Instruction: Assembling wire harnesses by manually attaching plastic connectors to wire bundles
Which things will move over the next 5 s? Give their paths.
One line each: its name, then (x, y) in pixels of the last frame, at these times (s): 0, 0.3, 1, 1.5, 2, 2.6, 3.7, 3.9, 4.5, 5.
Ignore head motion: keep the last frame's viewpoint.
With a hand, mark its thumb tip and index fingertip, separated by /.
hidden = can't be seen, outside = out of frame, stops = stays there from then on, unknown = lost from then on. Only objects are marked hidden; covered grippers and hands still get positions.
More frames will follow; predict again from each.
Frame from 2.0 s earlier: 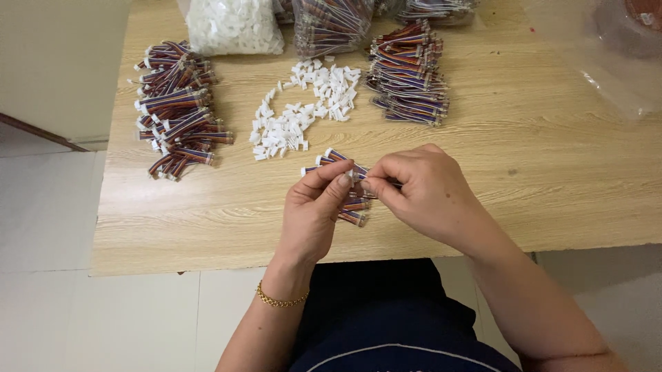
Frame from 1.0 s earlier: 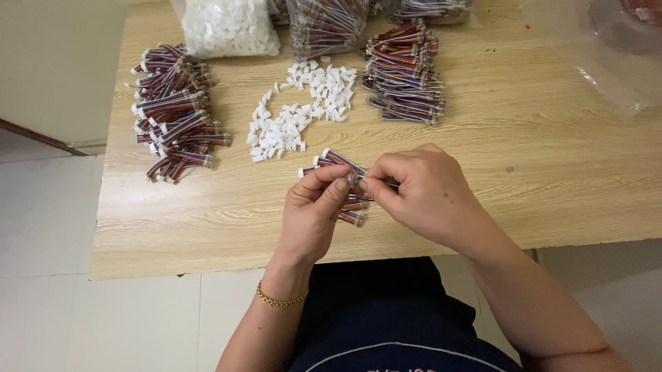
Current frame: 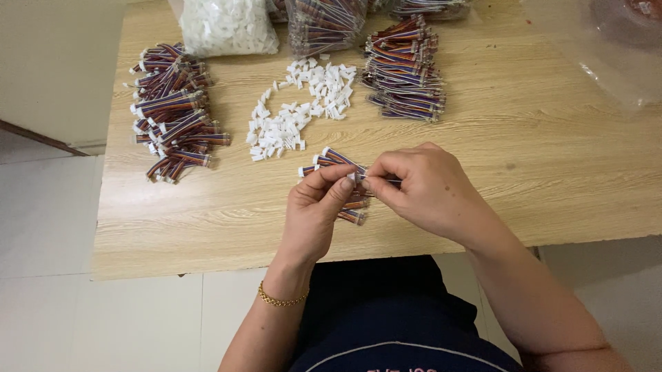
multicolored wire bundle: (383, 181) (381, 182) (389, 193) (391, 197) (387, 196) (377, 203) (378, 203) (379, 203) (381, 206) (377, 200)
white plastic connector: (352, 178) (351, 178) (358, 187) (360, 191) (356, 191) (347, 199) (351, 195) stops
left hand: (351, 182)/(355, 169) (351, 182)/(355, 171) (358, 188)/(362, 177) (358, 192)/(362, 181) (355, 197)/(360, 186) stops
right hand: (372, 178)/(376, 186) (369, 179)/(377, 188) (377, 187)/(385, 197) (379, 198)/(377, 196) (375, 191)/(374, 200) (364, 200)/(363, 209) (367, 197)/(369, 200) (367, 200)/(372, 205) (366, 206)/(366, 204) (368, 197)/(378, 205)

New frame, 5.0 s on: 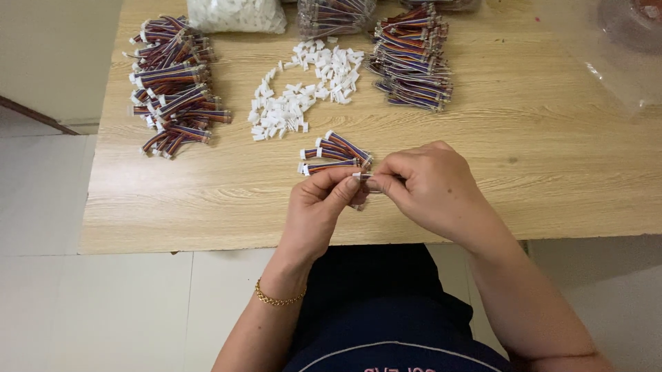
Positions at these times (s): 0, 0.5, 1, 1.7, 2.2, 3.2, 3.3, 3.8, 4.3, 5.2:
multicolored wire bundle: (383, 181) (384, 182) (383, 182) (381, 183) (381, 185) (373, 185) (373, 183) (382, 135) (377, 144) (384, 147)
white plastic connector: (357, 177) (359, 177) (362, 177) (359, 178) (355, 179) (353, 179) (352, 176) (343, 119) (338, 128) (342, 131)
left hand: (356, 179)/(362, 170) (359, 180)/(365, 169) (363, 181)/(367, 169) (361, 182)/(366, 170) (355, 181)/(362, 173) (355, 181)/(359, 173) (352, 177)/(355, 170) (260, 103)/(232, 46) unknown
right hand: (375, 176)/(384, 185) (377, 177)/(378, 183) (377, 176)/(384, 184) (372, 179)/(376, 185) (373, 182)/(378, 188) (364, 177)/(371, 182) (362, 174)/(369, 178) (394, 146)/(393, 152) (392, 154)/(390, 159) (400, 156)/(397, 163)

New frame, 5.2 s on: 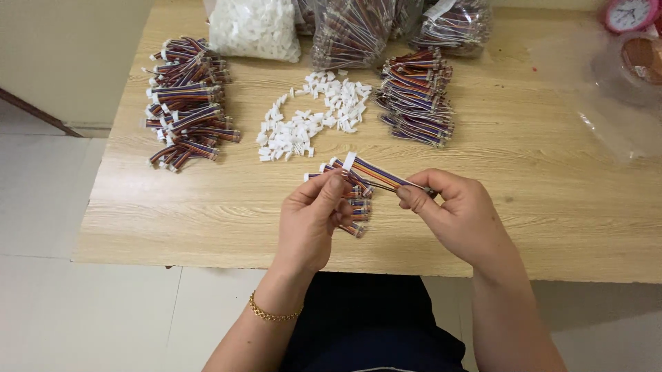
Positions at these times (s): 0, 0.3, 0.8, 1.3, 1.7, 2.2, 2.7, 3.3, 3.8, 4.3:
multicolored wire bundle: (388, 179) (388, 179) (392, 174) (389, 188) (391, 192) (397, 197) (395, 215) (388, 197) (371, 178) (373, 160)
white plastic connector: (350, 161) (348, 162) (354, 153) (358, 174) (363, 178) (369, 182) (365, 208) (362, 192) (350, 177) (350, 162)
left hand: (339, 178)/(345, 173) (338, 178)/(344, 175) (342, 179)/(345, 183) (355, 188)/(358, 191) (360, 194)/(363, 194) (353, 195)/(354, 182) (359, 198)/(365, 192) (357, 189)/(365, 187) (344, 173)/(355, 168) (345, 156)/(355, 153)
right hand: (403, 189)/(400, 195) (403, 188)/(401, 195) (404, 186)/(401, 189) (372, 190)/(372, 190) (374, 194)/(376, 199) (377, 203)/(376, 208) (385, 233)/(388, 240) (382, 212)/(387, 220) (367, 182)/(373, 194) (366, 161)/(373, 170)

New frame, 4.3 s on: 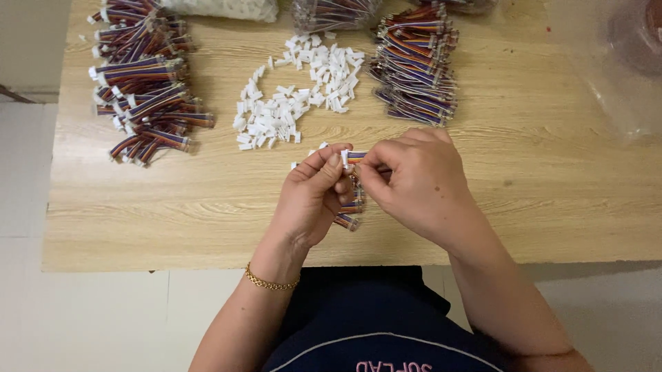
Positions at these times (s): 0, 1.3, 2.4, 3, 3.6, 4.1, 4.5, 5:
multicolored wire bundle: (370, 161) (392, 175) (383, 166) (374, 165) (356, 167) (338, 178) (344, 175) (344, 175)
white plastic connector: (344, 159) (368, 172) (361, 163) (353, 160) (338, 160) (311, 169) (312, 155) (312, 155)
left hand: (338, 154)/(349, 148) (369, 174)/(375, 163) (362, 167)/(368, 156) (351, 163)/(357, 153) (337, 164)/(339, 155) (305, 176)/(302, 165) (310, 172)/(310, 161) (316, 174)/(318, 162)
right hand: (364, 166)/(372, 176) (393, 183)/(397, 193) (383, 175)/(386, 183) (373, 169)/(377, 180) (354, 174)/(354, 172) (433, 131)/(445, 115) (434, 118)/(447, 101) (443, 98)/(453, 93)

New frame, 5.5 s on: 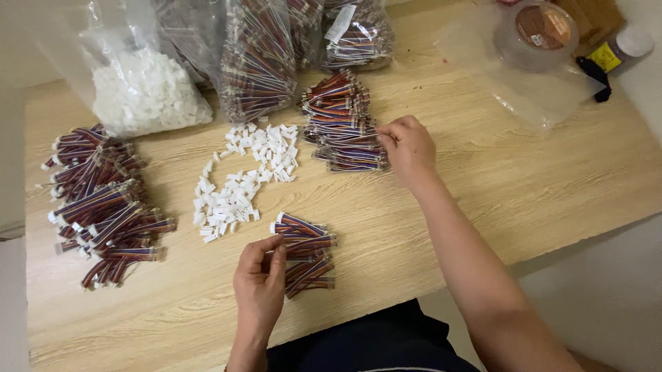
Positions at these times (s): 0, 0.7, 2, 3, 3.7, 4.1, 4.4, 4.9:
multicolored wire bundle: (359, 136) (332, 190) (336, 211) (318, 246) (320, 224) (323, 223) (330, 228) (330, 246)
white plastic connector: hidden hidden hidden hidden hidden hidden (248, 212) (307, 231)
left hand: (281, 249)/(281, 239) (310, 217)/(303, 196) (315, 231)/(322, 234) (314, 251)/(315, 250) (259, 216)/(257, 218) (266, 221)/(263, 216) (253, 221)/(254, 209) (300, 237)/(301, 230)
right hand: (380, 136)/(377, 131) (357, 165)/(353, 155) (353, 190)/(349, 174) (321, 249)/(328, 248) (316, 226)/(317, 228) (318, 226)/(318, 229) (322, 231)/(324, 236) (326, 247)/(328, 252)

